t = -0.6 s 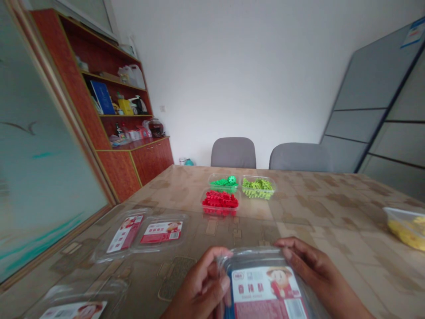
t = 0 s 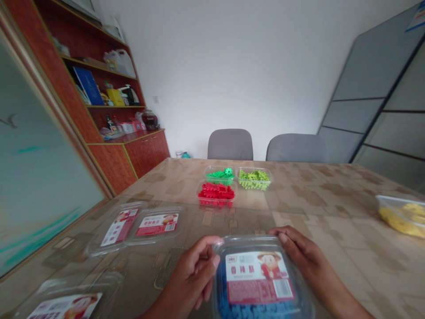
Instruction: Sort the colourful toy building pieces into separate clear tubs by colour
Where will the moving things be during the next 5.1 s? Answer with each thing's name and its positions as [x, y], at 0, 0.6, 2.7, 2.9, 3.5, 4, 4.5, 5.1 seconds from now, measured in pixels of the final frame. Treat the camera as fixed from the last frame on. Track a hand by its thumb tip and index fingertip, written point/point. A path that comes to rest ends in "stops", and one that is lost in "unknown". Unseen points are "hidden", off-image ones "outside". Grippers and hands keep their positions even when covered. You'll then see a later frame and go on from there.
clear tub of blue pieces: [259, 291] [259, 293] [260, 293] [261, 296] [269, 300] [266, 299] [252, 292] [247, 295]
clear lid with red and white label: [258, 276] [257, 277] [258, 279] [259, 280] [264, 282] [261, 282] [249, 278] [246, 279]
left hand: [220, 255]/[222, 247] [221, 253]/[221, 246] [226, 256]/[223, 254] [224, 262]/[227, 235] outside/[261, 268] outside/[260, 269] [238, 304]/[237, 251] outside/[226, 250]

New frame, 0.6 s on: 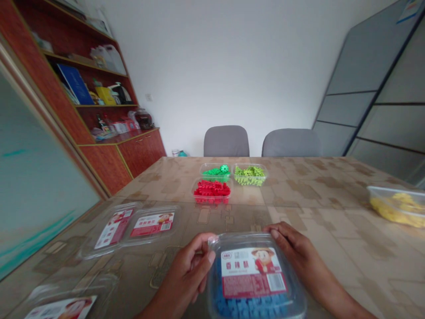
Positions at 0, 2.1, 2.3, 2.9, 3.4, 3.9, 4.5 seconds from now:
clear tub of blue pieces: [254, 286] [255, 287] [256, 289] [264, 292] [261, 292] [247, 286] [242, 289]
clear lid with red and white label: [252, 271] [253, 273] [253, 274] [259, 276] [256, 275] [244, 273] [241, 273]
left hand: [216, 249]/[217, 242] [221, 252]/[219, 250] [219, 258]/[222, 232] outside/[256, 262] outside/[255, 264] [234, 298]/[232, 247] outside/[221, 246]

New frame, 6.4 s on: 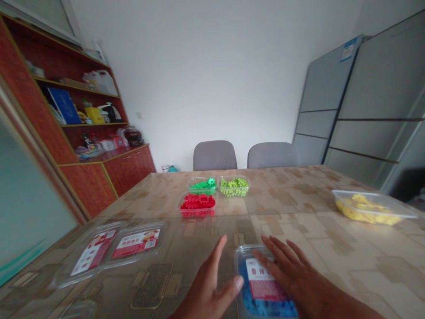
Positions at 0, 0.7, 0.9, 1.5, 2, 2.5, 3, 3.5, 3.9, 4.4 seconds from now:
clear tub of blue pieces: [264, 290] [319, 264] [364, 255] hidden hidden hidden hidden hidden hidden hidden
clear lid with red and white label: [264, 277] [320, 253] [367, 245] hidden hidden hidden hidden hidden hidden hidden
left hand: [239, 284]/[227, 241] [246, 287]/[248, 246] [252, 297]/[260, 254] outside/[317, 268] [210, 306]/[229, 274] [88, 247]/[92, 239] outside/[65, 316] [117, 276]/[127, 266] [209, 229]/[217, 208] [228, 212]/[228, 196]
right hand: [288, 318]/[254, 255] [350, 289]/[305, 234] [383, 265]/[350, 225] unknown

